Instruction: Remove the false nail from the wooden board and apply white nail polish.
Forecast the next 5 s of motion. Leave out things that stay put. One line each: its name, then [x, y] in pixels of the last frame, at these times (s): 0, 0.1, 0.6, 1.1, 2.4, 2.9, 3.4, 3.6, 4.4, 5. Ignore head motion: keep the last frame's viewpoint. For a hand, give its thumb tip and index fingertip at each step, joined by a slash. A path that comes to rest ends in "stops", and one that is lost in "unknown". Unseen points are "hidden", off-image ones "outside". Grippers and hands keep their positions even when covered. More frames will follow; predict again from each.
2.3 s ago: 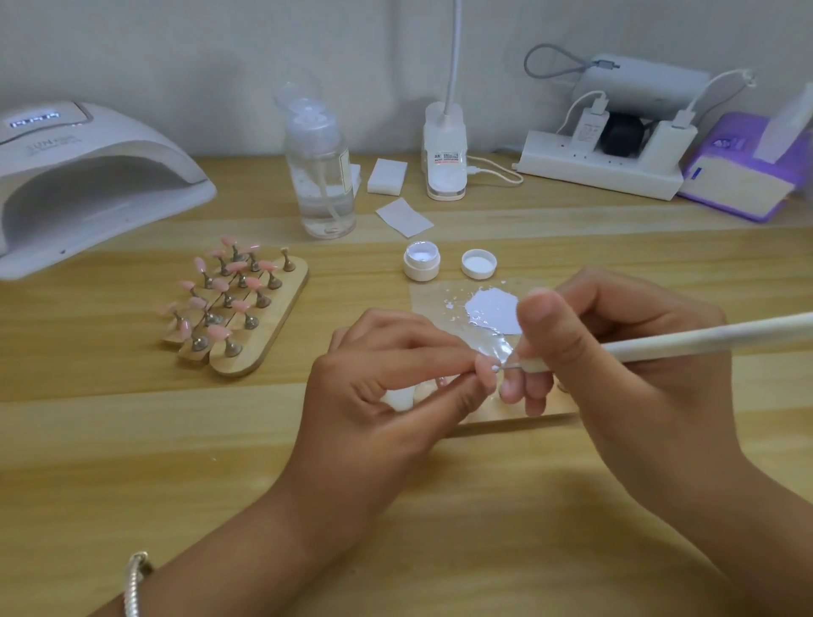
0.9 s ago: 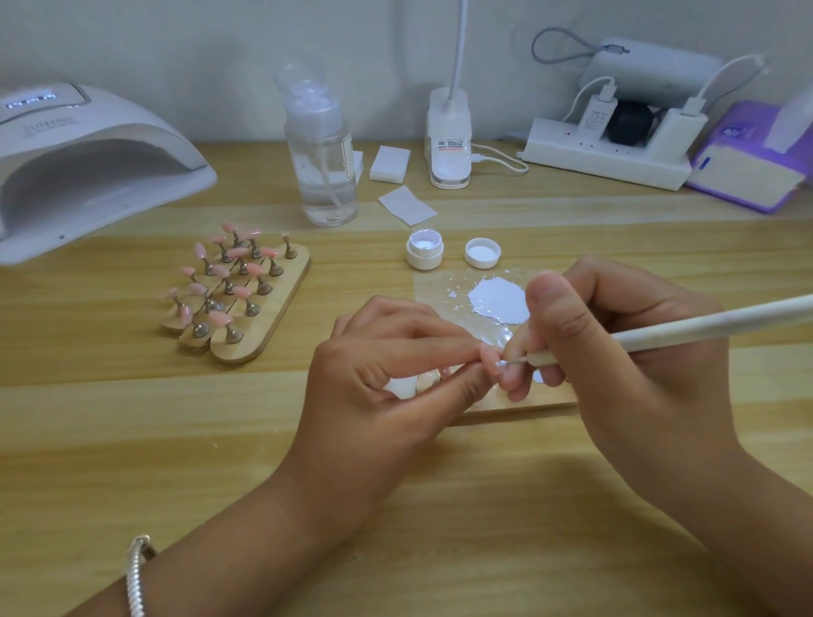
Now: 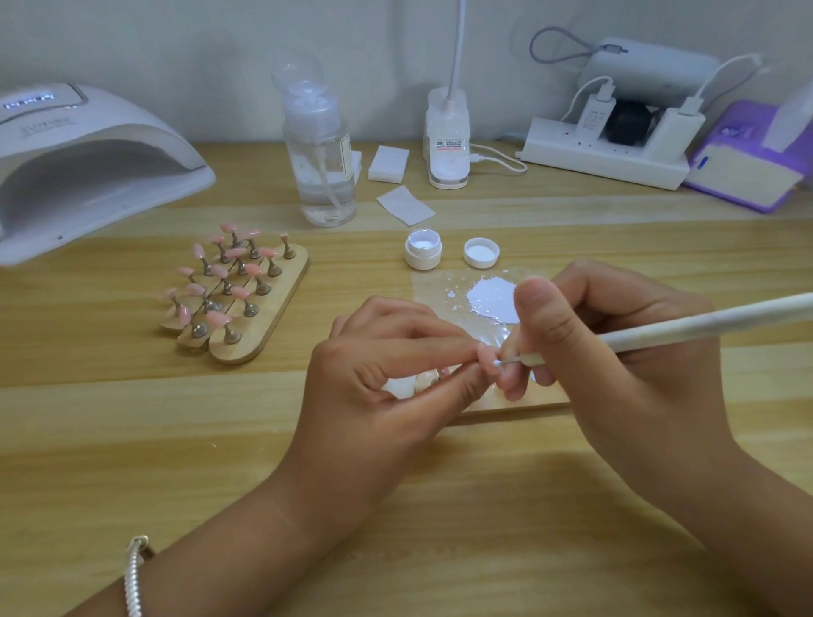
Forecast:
white double-ended dotting tool: [673, 331] [675, 330] [748, 253] [612, 262] [594, 271] [697, 310] [682, 324] [680, 326] [671, 331] [667, 329]
left hand: [500, 364]/[502, 356] [500, 364]/[502, 356] [499, 356]/[506, 347] [497, 350]/[494, 356] [496, 348]/[490, 350] [511, 365]/[511, 358] [513, 373]/[508, 359] [513, 370]/[511, 361] stops
right hand: [521, 277]/[533, 352] [525, 283]/[532, 353] [661, 176]/[652, 261] [563, 241]/[537, 271] [550, 256]/[531, 282] [555, 260]/[543, 336] [566, 258]/[547, 343] [552, 262]/[542, 341] [535, 272]/[534, 348] [535, 276]/[535, 348]

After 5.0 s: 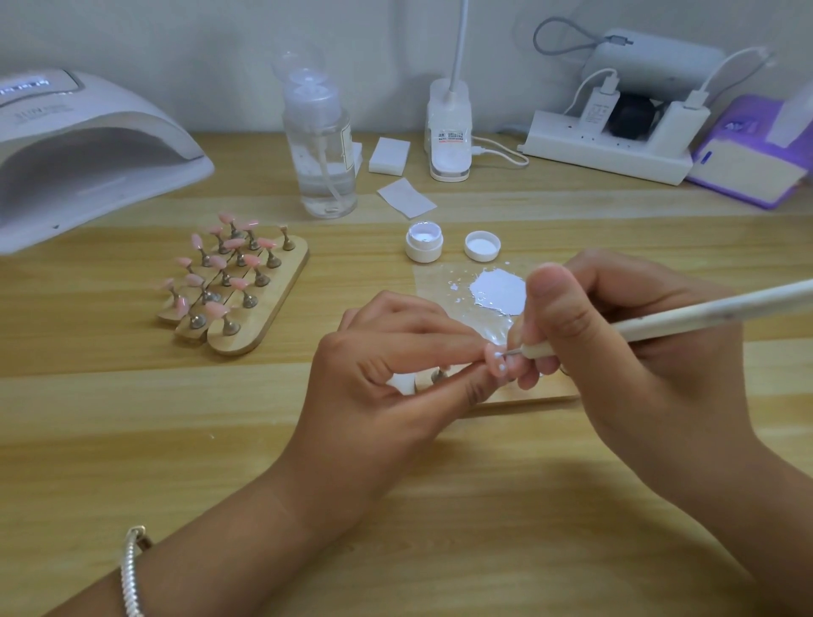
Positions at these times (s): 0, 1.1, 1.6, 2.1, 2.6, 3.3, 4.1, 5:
white double-ended dotting tool: [673, 321] [593, 271] [593, 275] [590, 280] [593, 280] [685, 306] [679, 331] [678, 332]
left hand: [517, 361]/[518, 355] [509, 354]/[511, 350] [505, 350]/[509, 332] [506, 351]/[511, 334] [507, 354]/[514, 354] [515, 363]/[517, 336] [521, 368]/[524, 355] [518, 366]/[522, 350]
right hand: [538, 266]/[538, 340] [575, 224]/[524, 275] [568, 231]/[526, 284] [568, 238]/[521, 286] [573, 233]/[526, 283] [588, 238]/[555, 309] [549, 263]/[556, 333] [537, 275]/[544, 342]

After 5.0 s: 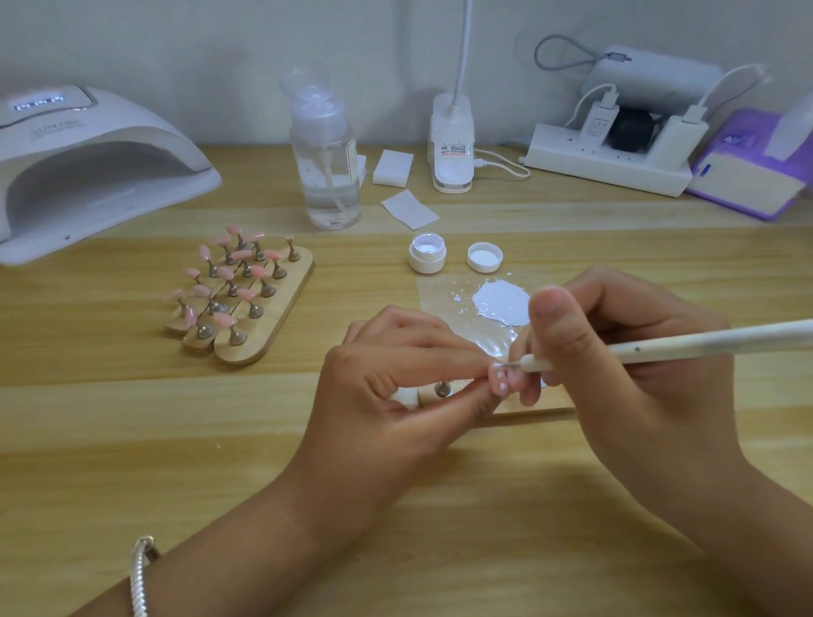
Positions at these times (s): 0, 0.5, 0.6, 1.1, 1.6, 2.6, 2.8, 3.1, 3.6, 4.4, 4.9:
white double-ended dotting tool: [677, 347] [716, 313] [721, 308] [582, 321] [570, 331] [605, 333] [611, 332] [625, 327] [640, 314] [608, 292] [562, 177]
pink false nail on metal stand: [499, 379] [494, 371] [493, 371] [483, 356] [493, 356] [554, 371] stops
pink false nail on metal stand: [583, 363] [583, 363] [583, 363] [583, 363] [583, 363] [583, 363] [583, 363] [583, 363] [607, 342] [492, 313] [427, 294]
left hand: [521, 378]/[525, 363] [516, 373]/[522, 367] [513, 372]/[520, 364] [499, 357]/[500, 345] [502, 367]/[501, 318] [511, 418]/[495, 360] [513, 420]/[495, 361] [513, 421]/[495, 363] [511, 419]/[497, 363] [486, 344]/[496, 351] [443, 318]/[453, 309]
right hand: [539, 290]/[547, 356] [622, 221]/[612, 308] [622, 215]/[607, 286] [478, 380]/[503, 273] [487, 368]/[500, 292] [553, 385]/[536, 330] [562, 389]/[539, 324] [578, 377]/[561, 327] [579, 362]/[570, 315] [542, 274]/[498, 262] [517, 138]/[509, 206]

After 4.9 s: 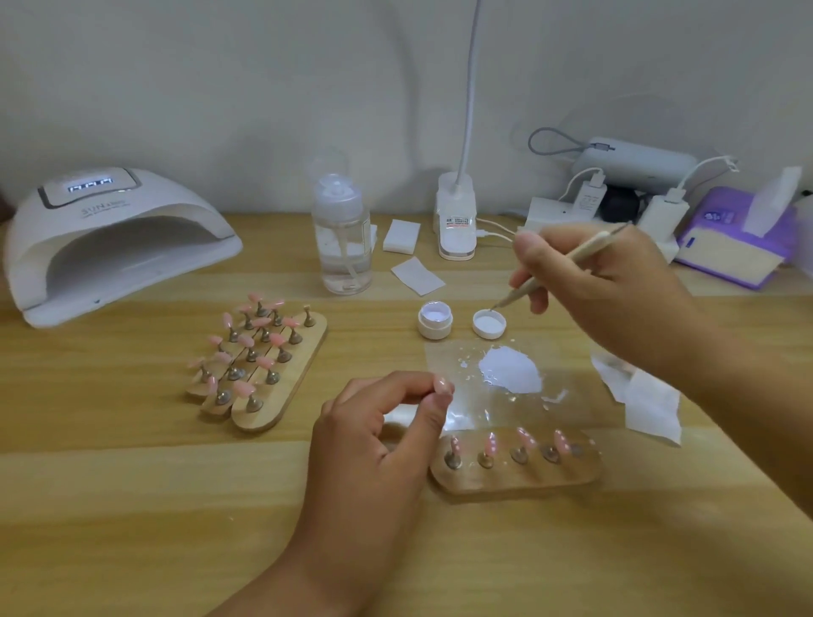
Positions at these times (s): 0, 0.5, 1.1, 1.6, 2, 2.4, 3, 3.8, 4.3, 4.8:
white double-ended dotting tool: [559, 266] [459, 241] [456, 256] [455, 261] [469, 244] [553, 212] [704, 390] [683, 436] [675, 436] [674, 434]
pink false nail on metal stand: [443, 388] [452, 391] [457, 393] [457, 394] [459, 395] [472, 405] [495, 433] [513, 453] stops
left hand: [453, 395]/[463, 386] [477, 405]/[480, 389] [476, 406]/[480, 386] [477, 409]/[478, 385] [478, 409]/[480, 394] [491, 418]/[491, 393] [514, 445]/[509, 439] [530, 455]/[533, 475] [529, 454]/[533, 455] [527, 460]/[528, 472]
right hand: [517, 232]/[511, 289] [422, 241]/[443, 271] [420, 257]/[438, 284] [416, 266]/[434, 291] [429, 244]/[443, 273] [509, 189]/[512, 237] [582, 345]/[590, 398] [564, 370]/[579, 445] [555, 378]/[572, 444] [547, 379]/[564, 443]

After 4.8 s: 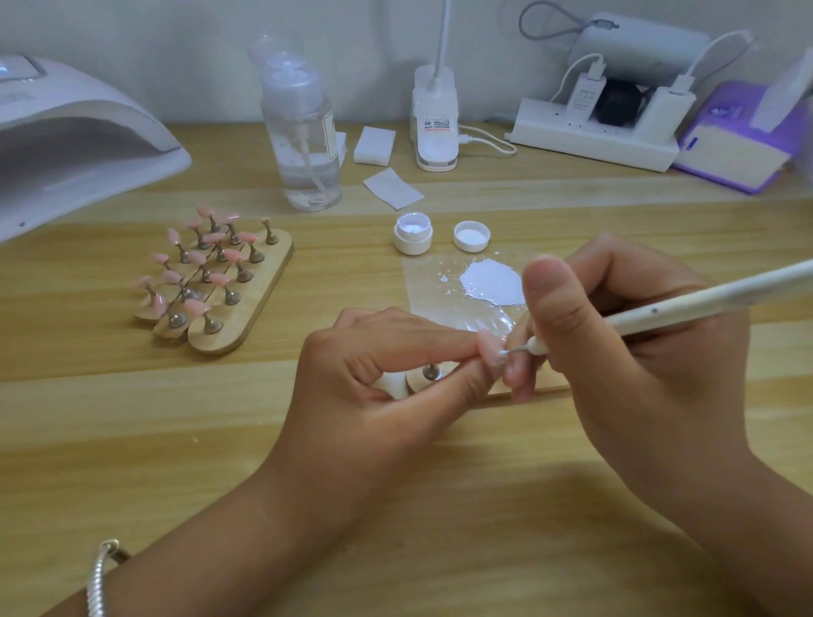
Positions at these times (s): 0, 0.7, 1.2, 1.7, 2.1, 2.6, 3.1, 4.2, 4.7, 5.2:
white double-ended dotting tool: [680, 308] [681, 303] [708, 289] [617, 200] [536, 226] [521, 219] [615, 187] [671, 311] stops
pink false nail on metal stand: [490, 350] [492, 351] [494, 351] [478, 340] [478, 338] [476, 337] [476, 337] [493, 359] stops
left hand: [509, 359]/[510, 372] [506, 355]/[505, 372] [515, 359]/[520, 360] [500, 352]/[498, 353] [492, 350]/[492, 355] [492, 349]/[491, 354] [493, 349]/[494, 353] [511, 357]/[527, 366] [511, 365]/[511, 371] [516, 362]/[524, 373]
right hand: [534, 260]/[550, 332] [550, 244]/[563, 328] [597, 206]/[596, 303] [537, 159]/[536, 242] [469, 223]/[499, 267] [471, 228]/[501, 265] [530, 169]/[533, 227] [519, 262]/[552, 334] [519, 267]/[545, 342] [514, 267]/[541, 340]

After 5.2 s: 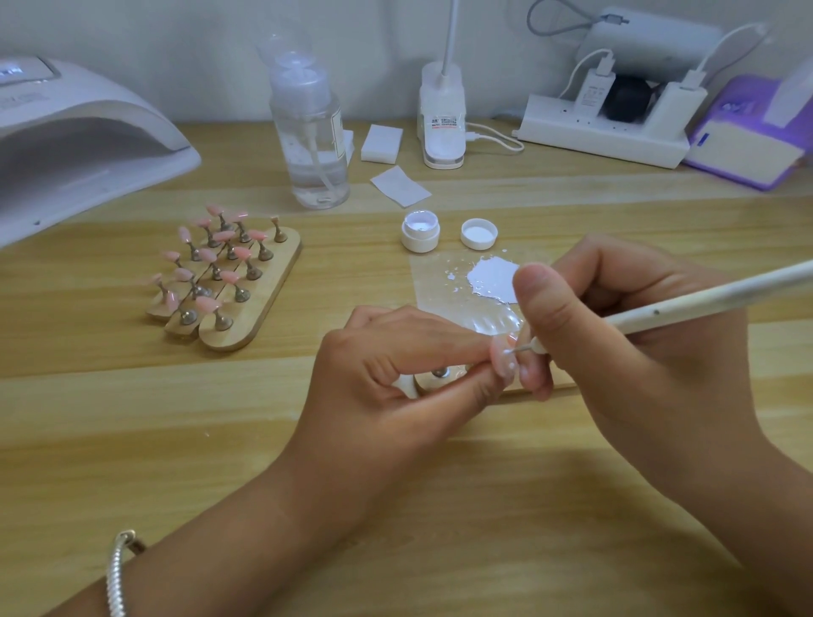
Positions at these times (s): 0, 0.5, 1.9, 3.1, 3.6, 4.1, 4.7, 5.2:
white double-ended dotting tool: [677, 308] [688, 295] [693, 301] [684, 301] [683, 300] [683, 299] [742, 160] [552, 214]
left hand: [525, 359]/[533, 369] [523, 360]/[532, 372] [521, 359]/[520, 367] [518, 363]/[519, 365] [519, 365]/[519, 370] [517, 364]/[523, 367] [522, 354]/[523, 356] [513, 354]/[521, 351]
right hand: [524, 264]/[550, 337] [533, 251]/[569, 331] [556, 248]/[561, 334] [535, 251]/[551, 336] [541, 259]/[550, 342] [540, 257]/[555, 339] [698, 56]/[604, 188] [491, 207]/[508, 256]

